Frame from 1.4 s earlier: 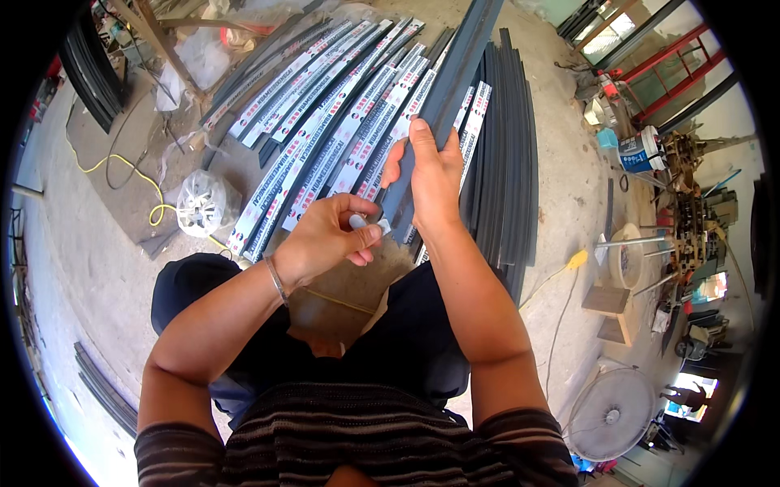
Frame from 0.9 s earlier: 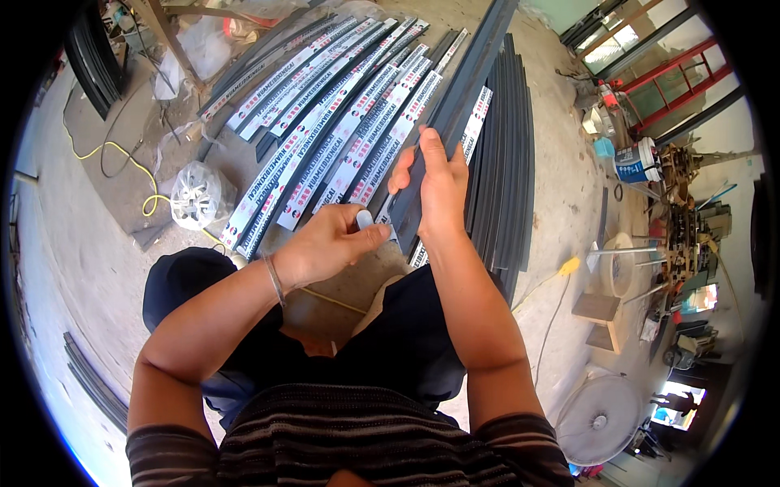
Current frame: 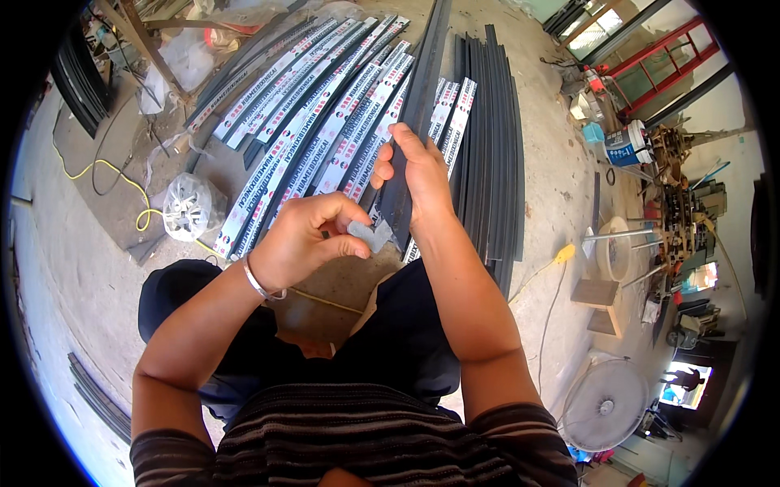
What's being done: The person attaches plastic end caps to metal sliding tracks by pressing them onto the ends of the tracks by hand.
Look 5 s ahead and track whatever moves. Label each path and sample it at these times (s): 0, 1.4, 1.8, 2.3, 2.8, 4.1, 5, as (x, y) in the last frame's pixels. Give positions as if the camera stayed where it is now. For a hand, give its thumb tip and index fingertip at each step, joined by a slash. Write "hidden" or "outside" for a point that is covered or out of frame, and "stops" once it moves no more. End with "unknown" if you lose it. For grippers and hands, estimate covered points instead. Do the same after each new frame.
dark metal track with printed white film: (424, 83) (403, 85) (349, 121) (411, 154) (441, 129) (527, 106) (502, 78)
grey L-shaped plastic end cap: (372, 235) (458, 279) (510, 360) hidden hidden hidden hidden
left hand: (365, 251)/(365, 220) (284, 153)/(287, 110) (318, 145)/(344, 99) (466, 231)/(481, 219) (382, 187)/(377, 101) (198, 209)/(200, 195) (327, 202)/(331, 194)
right hand: (400, 121)/(395, 129) (428, 163)/(407, 167) (471, 255)/(433, 220) (416, 198)/(418, 166) (499, 115)/(474, 99) (493, 104)/(494, 95) (501, 100)/(472, 81)

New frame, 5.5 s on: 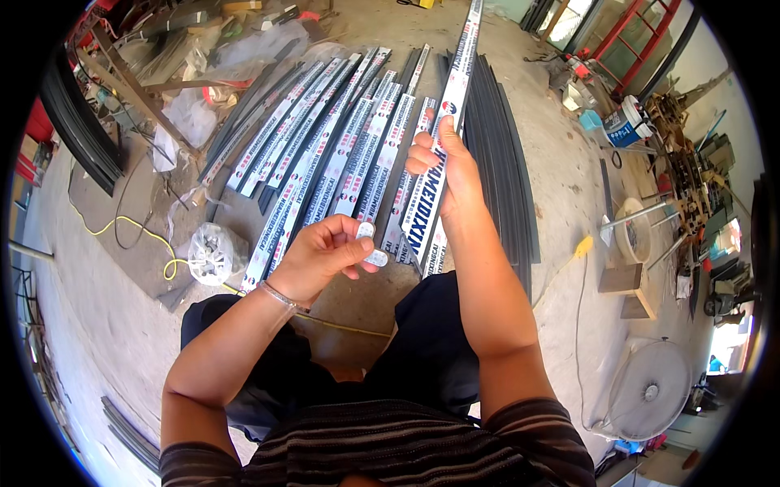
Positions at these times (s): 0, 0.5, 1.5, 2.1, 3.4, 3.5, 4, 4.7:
dark metal track with printed white film: (455, 95) (455, 94) (483, 111) (480, 97) (498, 101) (496, 98) (509, 105) (447, 112)
grey L-shaped plastic end cap: (370, 245) (369, 241) (338, 265) (335, 268) (346, 274) (348, 276) (347, 261) (377, 261)
left hand: (366, 241)/(366, 240) (359, 228)/(360, 233) (350, 262)/(350, 256) (354, 265)/(348, 264) (351, 268)/(336, 293) (352, 268)/(337, 294) (354, 260)/(345, 274) (378, 274)/(359, 254)
right hand: (452, 113)/(430, 112) (449, 111)/(431, 108) (413, 122)/(408, 125) (402, 128)/(397, 131) (416, 135)/(409, 138) (415, 135)/(408, 138) (430, 126)/(427, 132) (432, 134)/(429, 136)

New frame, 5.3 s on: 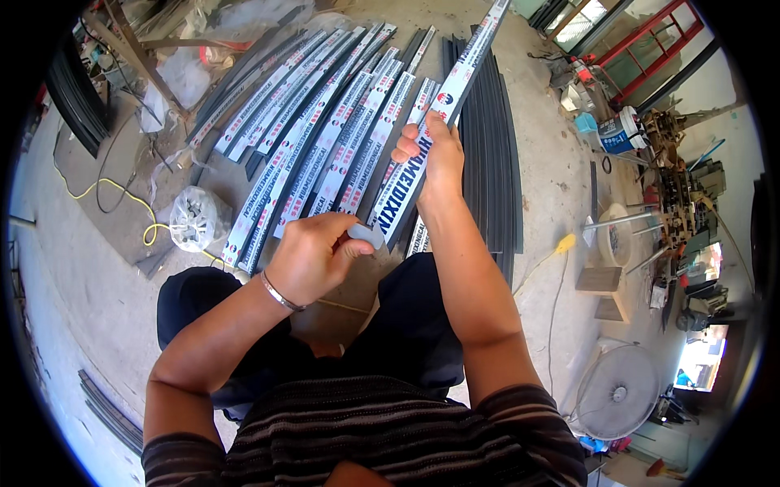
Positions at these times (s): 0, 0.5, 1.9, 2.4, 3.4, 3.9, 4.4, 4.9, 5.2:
dark metal track with printed white film: (451, 94) (443, 92) (305, 140) (287, 138) stops
dark metal track with printed white film: (397, 122) (397, 122) (397, 122) (397, 122) (383, 111) (382, 108) (427, 67) (405, 62) (428, 63)
left hand: (370, 248)/(355, 230) (365, 240)/(353, 223) (295, 263)/(292, 220) (300, 272)/(297, 229) (303, 280)/(304, 234) (293, 264)/(290, 219) (160, 217)/(160, 224) (187, 224)/(185, 225) (218, 178)/(219, 165)
right hand: (430, 113)/(425, 112) (416, 117)/(413, 117) (301, 185)/(306, 192) (357, 197)/(368, 202) (357, 187)/(373, 190) (367, 169)/(379, 178) (427, 120)/(424, 127) (416, 112)/(398, 109) (418, 96)/(399, 93)

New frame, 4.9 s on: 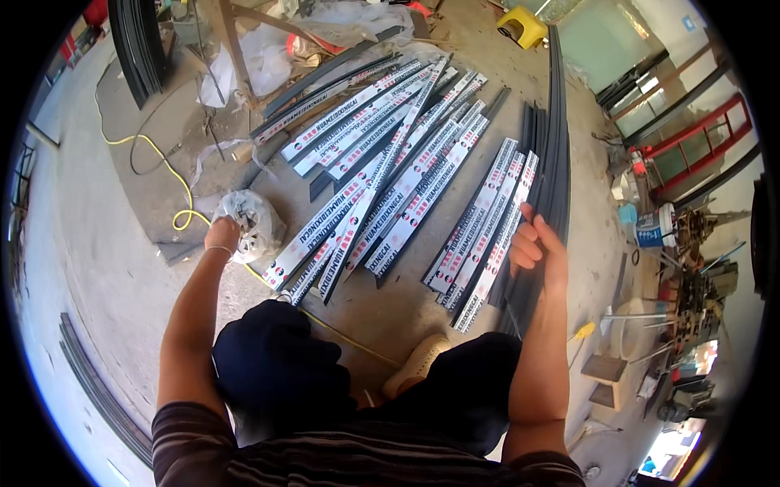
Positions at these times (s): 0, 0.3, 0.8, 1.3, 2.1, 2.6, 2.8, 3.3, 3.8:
dark metal track with printed white film: (555, 170) (596, 198) (629, 228) (614, 218) (590, 214) (588, 213) (584, 211) stops
grey L-shaped plastic end cap: hidden (297, 204) (478, 299) (463, 297) (473, 317) (468, 312) (467, 313) (458, 312) (464, 323)
left hand: (236, 222)/(232, 222) (317, 217)/(317, 198) (485, 308)/(484, 284) (477, 287)/(477, 284) (480, 320)/(475, 304) (476, 316)/(468, 308) (477, 318)/(468, 309) (472, 311)/(463, 304) (480, 322)/(458, 336)
right hand: (538, 215)/(521, 204) (549, 205)/(528, 190) (576, 213)/(556, 197) (564, 208)/(546, 194) (543, 209)/(527, 196) (544, 215)/(531, 198) (544, 217)/(533, 199) (547, 216)/(537, 197) (537, 216)/(527, 198)

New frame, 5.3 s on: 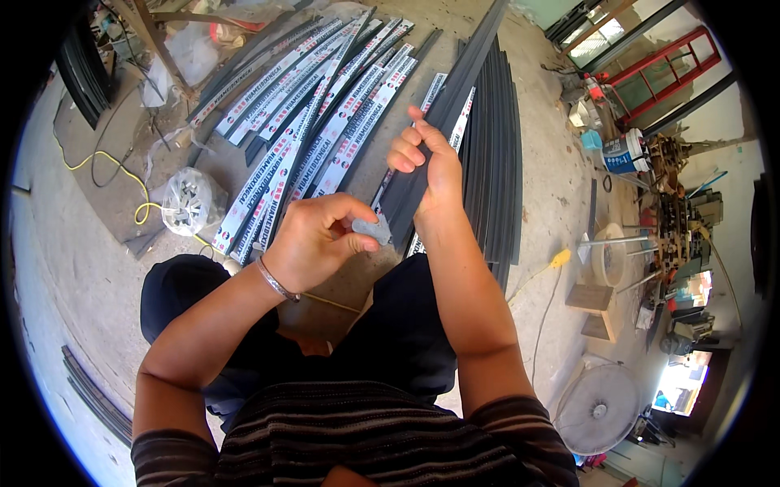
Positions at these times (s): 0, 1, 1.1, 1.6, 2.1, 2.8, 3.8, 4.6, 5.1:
dark metal track with printed white film: (456, 94) (536, 51) (506, 41) (197, 174) hidden (465, 74) (507, 93) (495, 89) (493, 96)
grey L-shaped plastic end cap: (373, 230) (402, 185) (416, 182) (485, 172) hidden hidden hidden hidden hidden
grey L-shaped plastic end cap: hidden hidden hidden hidden hidden hidden hidden (194, 177) (377, 207)
left hand: (378, 246)/(368, 221) (296, 173)/(295, 173) (236, 151)/(244, 131) unknown
right hand: (420, 119)/(412, 107) (441, 115)/(446, 103) (440, 114)/(445, 102) (412, 154)/(406, 139) (340, 169)/(360, 122) (399, 127)/(412, 105) (481, 117)/(466, 106) (472, 113)/(461, 102) (465, 110)/(455, 100)

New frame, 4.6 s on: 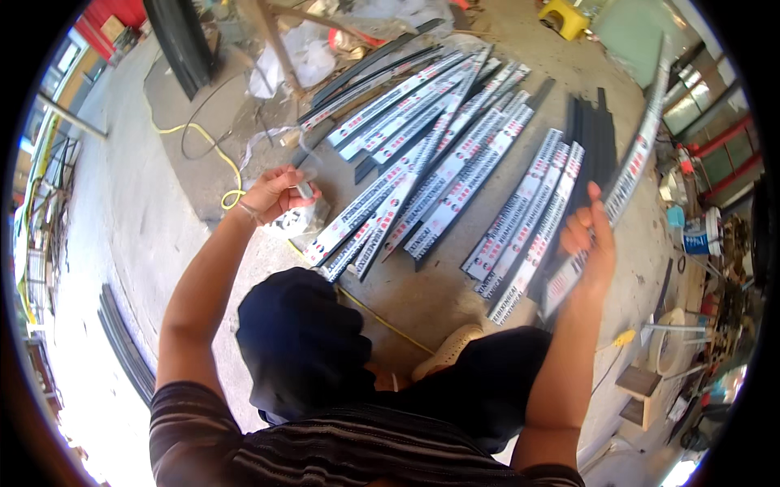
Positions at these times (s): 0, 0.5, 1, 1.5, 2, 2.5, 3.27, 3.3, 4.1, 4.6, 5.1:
dark metal track with printed white film: (625, 183) (623, 190) (629, 193) (633, 196) (612, 195) (616, 185) (618, 196) (618, 196) (606, 193) (615, 195) (604, 192)
grey L-shaped plastic end cap: (303, 189) (514, 290) (477, 335) (479, 319) (519, 313) (503, 291) (501, 295) (501, 295) (493, 311) (490, 307) (506, 319)
left hand: (303, 170)/(309, 171) (519, 299)/(526, 270) (480, 330)/(485, 321) (481, 324)/(488, 312) (520, 322)/(515, 308) (514, 291)/(506, 286) (515, 295)/(504, 297) (515, 295)/(504, 297) (505, 314)/(494, 312) (501, 314)/(493, 306) (494, 329)/(500, 304)
right hand: (602, 204)/(592, 187) (598, 200)/(589, 187) (603, 197)/(596, 183) (608, 198)/(602, 184) (592, 196)/(585, 183) (589, 195)/(578, 178) (592, 201)/(584, 184) (593, 202)/(584, 184) (584, 210)/(570, 186) (592, 208)/(581, 182) (582, 209)/(569, 190)

